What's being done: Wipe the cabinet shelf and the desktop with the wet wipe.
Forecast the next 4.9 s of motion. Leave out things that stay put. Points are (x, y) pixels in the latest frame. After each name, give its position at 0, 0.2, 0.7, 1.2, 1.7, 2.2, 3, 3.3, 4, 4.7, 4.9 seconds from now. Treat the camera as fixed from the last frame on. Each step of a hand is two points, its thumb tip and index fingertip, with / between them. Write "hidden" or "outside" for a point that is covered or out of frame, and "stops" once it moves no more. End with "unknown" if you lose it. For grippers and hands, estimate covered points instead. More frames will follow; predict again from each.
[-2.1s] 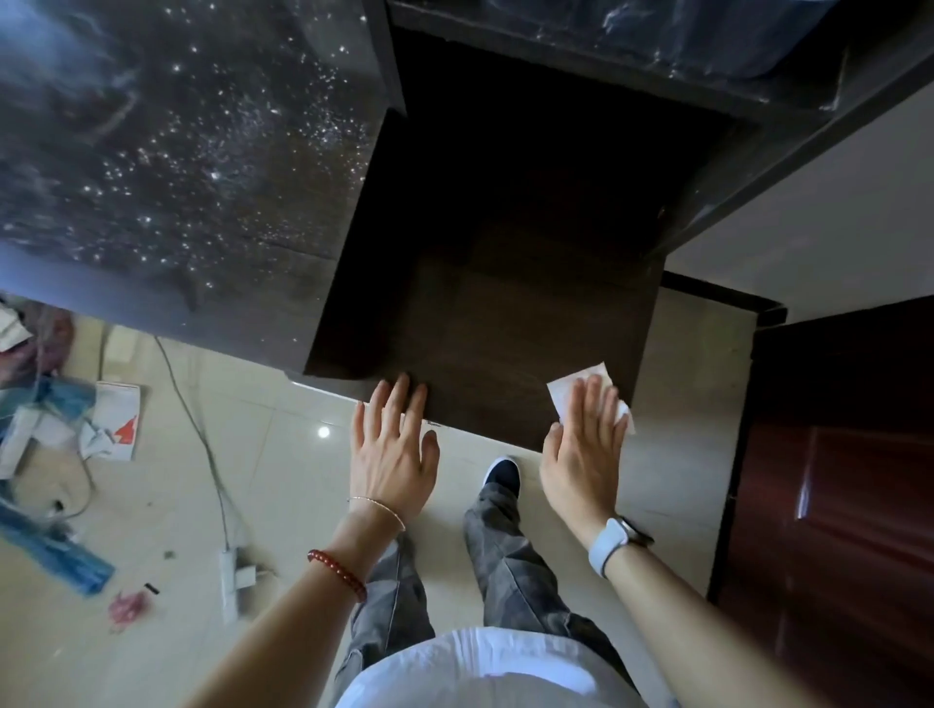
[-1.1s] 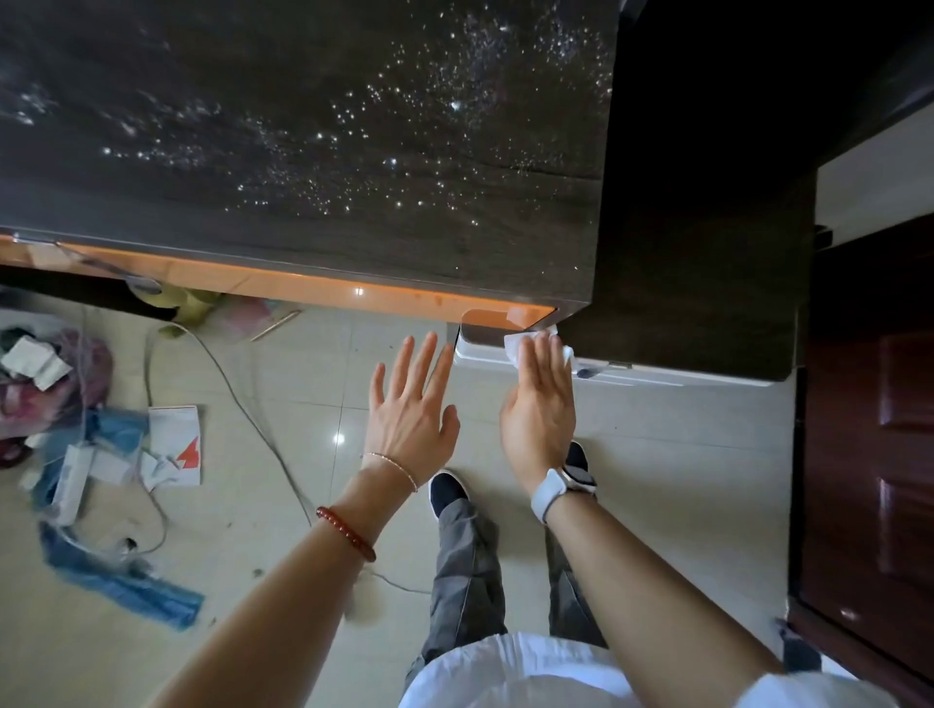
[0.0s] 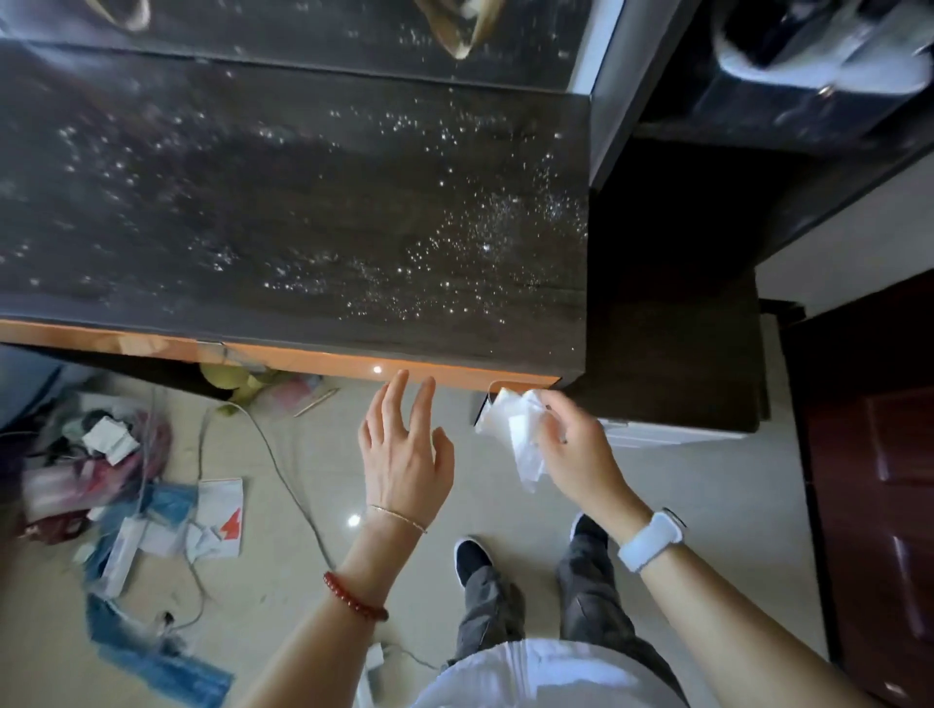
white wet wipe: (517, 429) (550, 335) (512, 296) (480, 275) (456, 258) (521, 173) (451, 128) (501, 100) (417, 95) (479, 144) (386, 259)
left hand: (433, 429)/(427, 383) (436, 389)/(425, 344) (407, 241)/(389, 202) (396, 212)/(379, 168) (400, 206)/(384, 172) (401, 210)/(385, 175) (400, 215)/(383, 183) (398, 200)/(380, 186) (385, 200)/(381, 152) (343, 213)/(346, 172) (342, 215)/(346, 174)
right hand: (539, 408)/(521, 392) (572, 324)/(567, 283) (506, 321)/(494, 303) (481, 310)/(456, 275) (452, 297)/(435, 254) (494, 199)/(507, 175) (440, 153)/(441, 124) (465, 107)/(484, 86) (414, 116)/(402, 83) (457, 167)/(460, 142) (379, 297)/(365, 260)

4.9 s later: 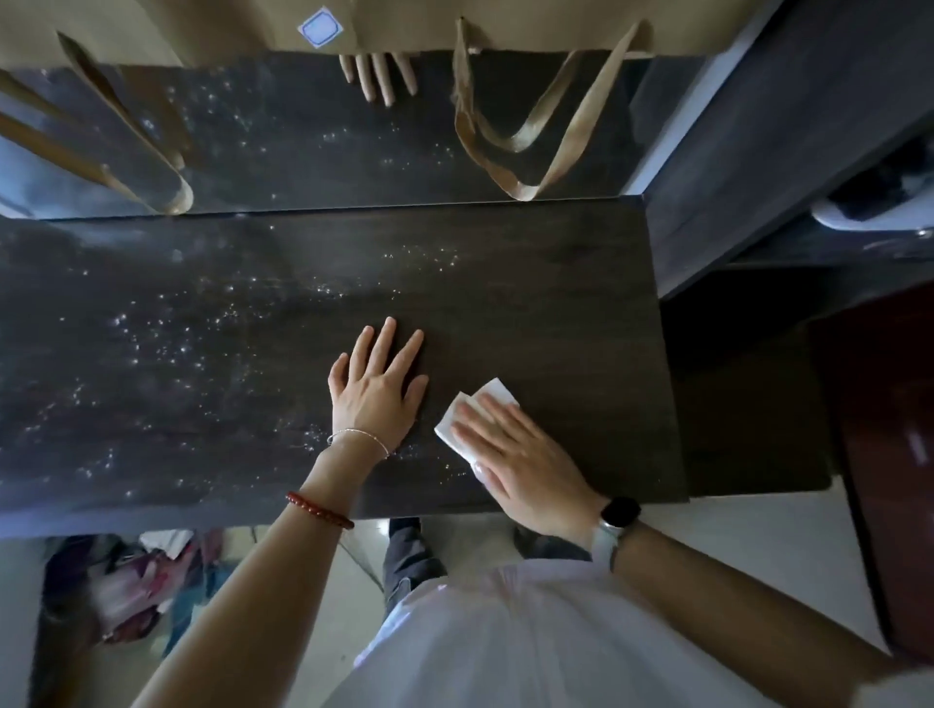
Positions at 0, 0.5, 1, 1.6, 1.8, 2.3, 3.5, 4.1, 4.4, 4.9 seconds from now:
white wet wipe: (476, 416) (472, 463) (412, 477) (554, 410) (514, 405) (426, 383) (374, 384) (507, 317) (320, 307) (295, 284)
left hand: (420, 372)/(416, 326) (410, 381)/(414, 337) (406, 385)/(414, 337) (407, 382)/(414, 335) (407, 383)/(414, 335) (302, 384)/(307, 349) (179, 411)/(189, 369) (250, 349)/(230, 299) (252, 341)/(231, 299) (249, 340)/(231, 300)
right hand: (478, 459)/(454, 419) (452, 493)/(456, 447) (394, 511)/(391, 464) (510, 423)/(540, 385) (482, 447)/(489, 393) (388, 419)/(402, 368) (348, 410)/(354, 369) (466, 323)/(494, 296) (286, 345)/(293, 303) (263, 324)/(272, 287)

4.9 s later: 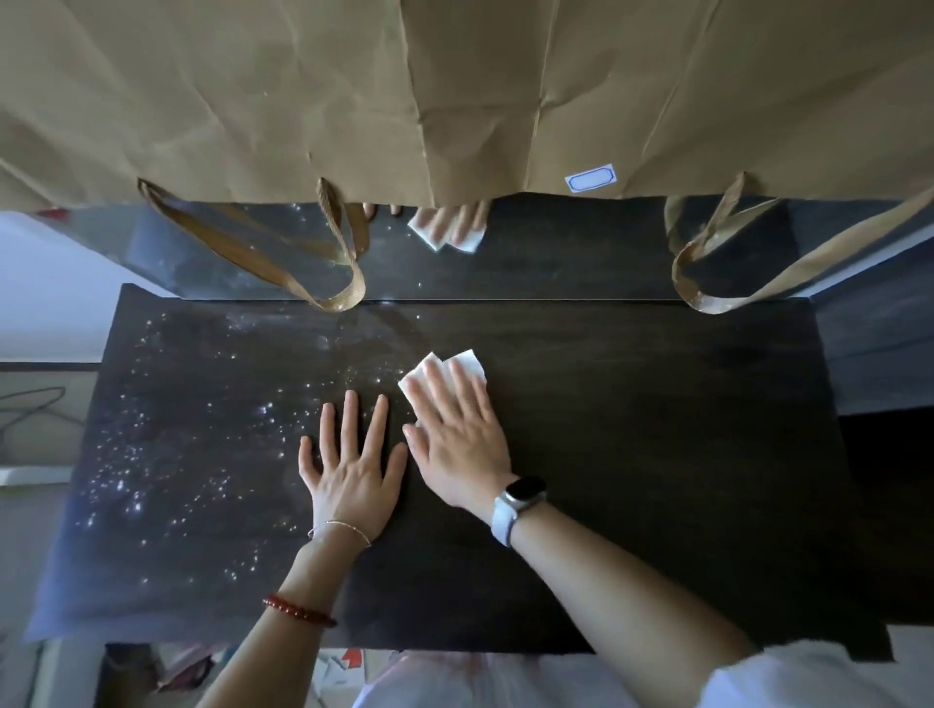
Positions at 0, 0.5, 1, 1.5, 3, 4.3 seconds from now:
white wet wipe: (444, 380) (435, 348) (430, 323) (419, 331) (156, 363) (163, 566)
left hand: (398, 438)/(378, 393) (370, 438)/(373, 395) (159, 419)/(139, 386) (156, 421)/(134, 382) (79, 515)/(99, 482) (86, 519)/(71, 478)
right hand: (414, 423)/(417, 380) (396, 382)/(410, 342) (402, 339)/(426, 312) (394, 342)/(422, 318) (148, 393)/(132, 356) (168, 597)/(150, 570)

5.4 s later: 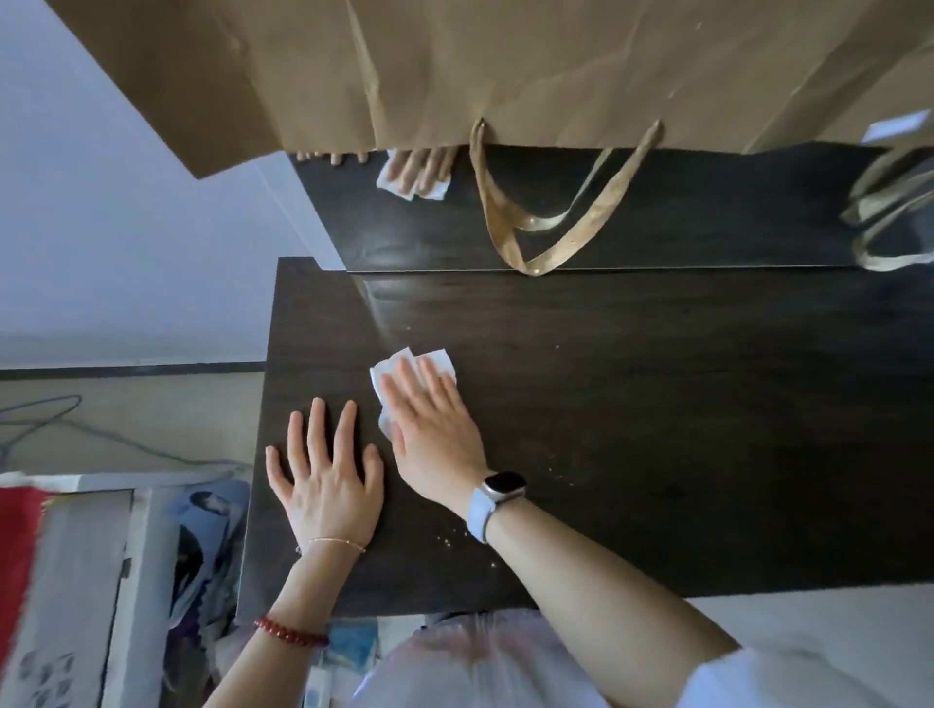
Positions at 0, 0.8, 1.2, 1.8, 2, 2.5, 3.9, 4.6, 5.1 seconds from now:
white wet wipe: (413, 382) (600, 408) (588, 370) (704, 478) (706, 482) (358, 507) (620, 520) (443, 421) (410, 364)
left hand: (369, 448)/(347, 408) (606, 435)/(599, 384) (599, 394)/(582, 348) (715, 512)/(714, 460) (714, 516)/(717, 465) (384, 528)/(352, 472) (636, 566)/(619, 505) (465, 441)/(433, 392) (425, 388)/(401, 352)
right hand: (399, 413)/(385, 367) (716, 422)/(726, 384) (731, 425)/(728, 383) (770, 470)/(766, 427) (796, 484)/(798, 444) (655, 485)/(687, 447) (668, 487)/(652, 446) (638, 473)/(645, 426) (599, 426)/(628, 390)

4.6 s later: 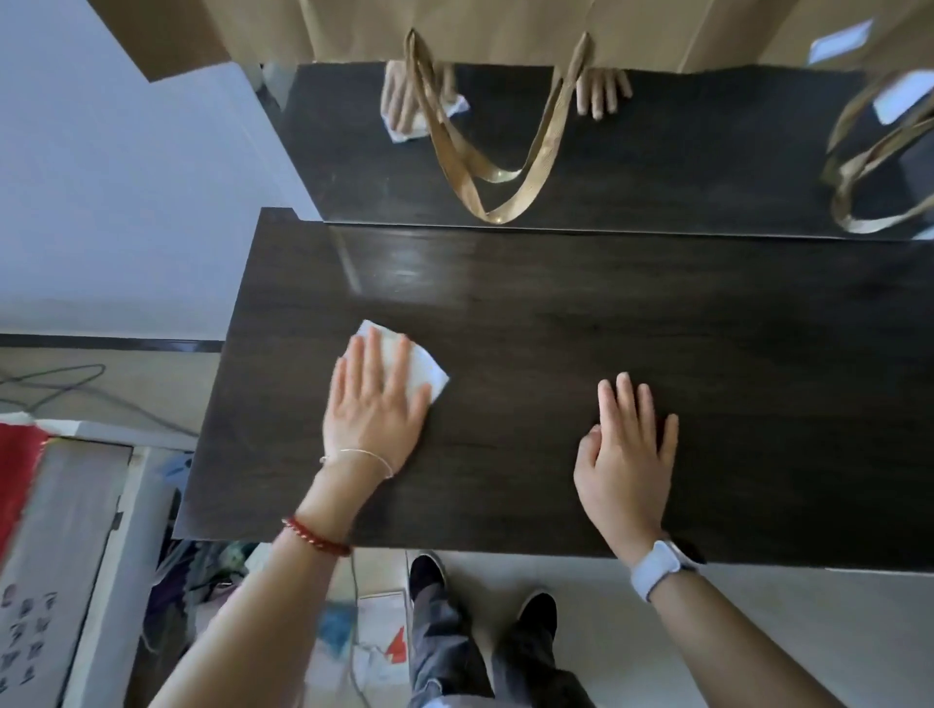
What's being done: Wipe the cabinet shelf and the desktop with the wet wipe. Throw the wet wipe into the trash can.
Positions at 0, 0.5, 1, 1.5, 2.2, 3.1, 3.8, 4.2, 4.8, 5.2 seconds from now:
white wet wipe: (398, 366) (375, 314) (387, 294) (291, 220) (260, 454) (823, 496) outside outside outside outside
left hand: (417, 385)/(393, 339) (385, 335)/(369, 304) (394, 320)/(386, 290) (300, 226)/(283, 198) (293, 468)/(262, 419) (858, 548)/(814, 488) outside outside outside outside
right hand: (596, 432)/(606, 385) (554, 378)/(591, 349) (543, 372)/(588, 352) (445, 341)/(487, 312) (442, 380)/(460, 334) (926, 559)/(908, 521) outside outside outside outside

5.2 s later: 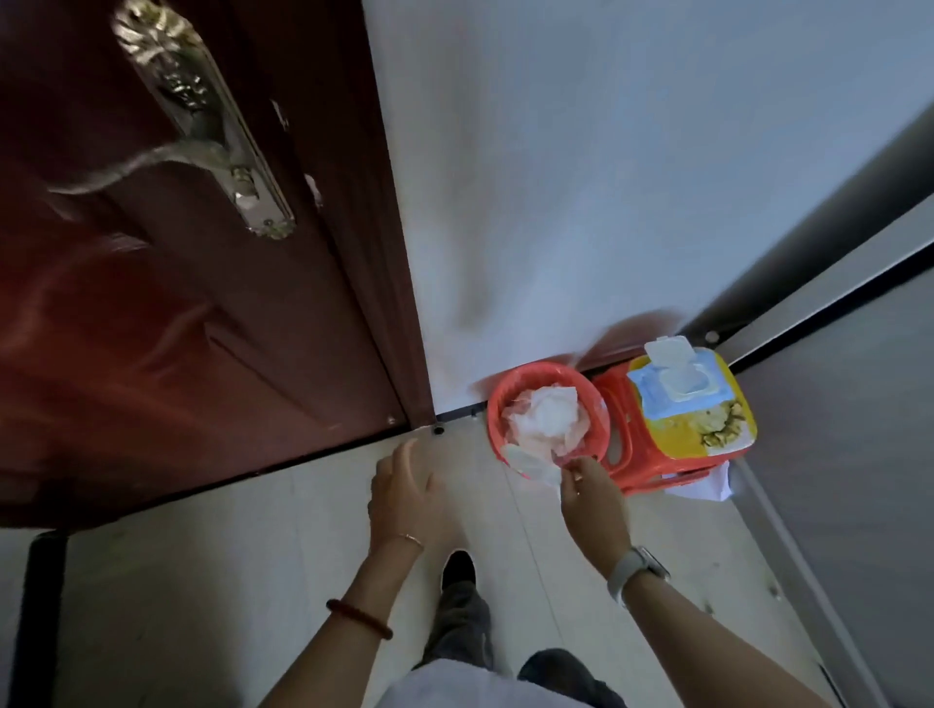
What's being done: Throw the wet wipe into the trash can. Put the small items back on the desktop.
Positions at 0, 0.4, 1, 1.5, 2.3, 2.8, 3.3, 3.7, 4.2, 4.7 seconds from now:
white wet wipe: (534, 464) (556, 396) hidden hidden hidden hidden hidden hidden hidden hidden
left hand: (434, 471)/(414, 439) (458, 436)/(441, 401) outside unknown
right hand: (566, 475)/(563, 476) (560, 419)/(566, 403) (366, 504)/(378, 501) unknown

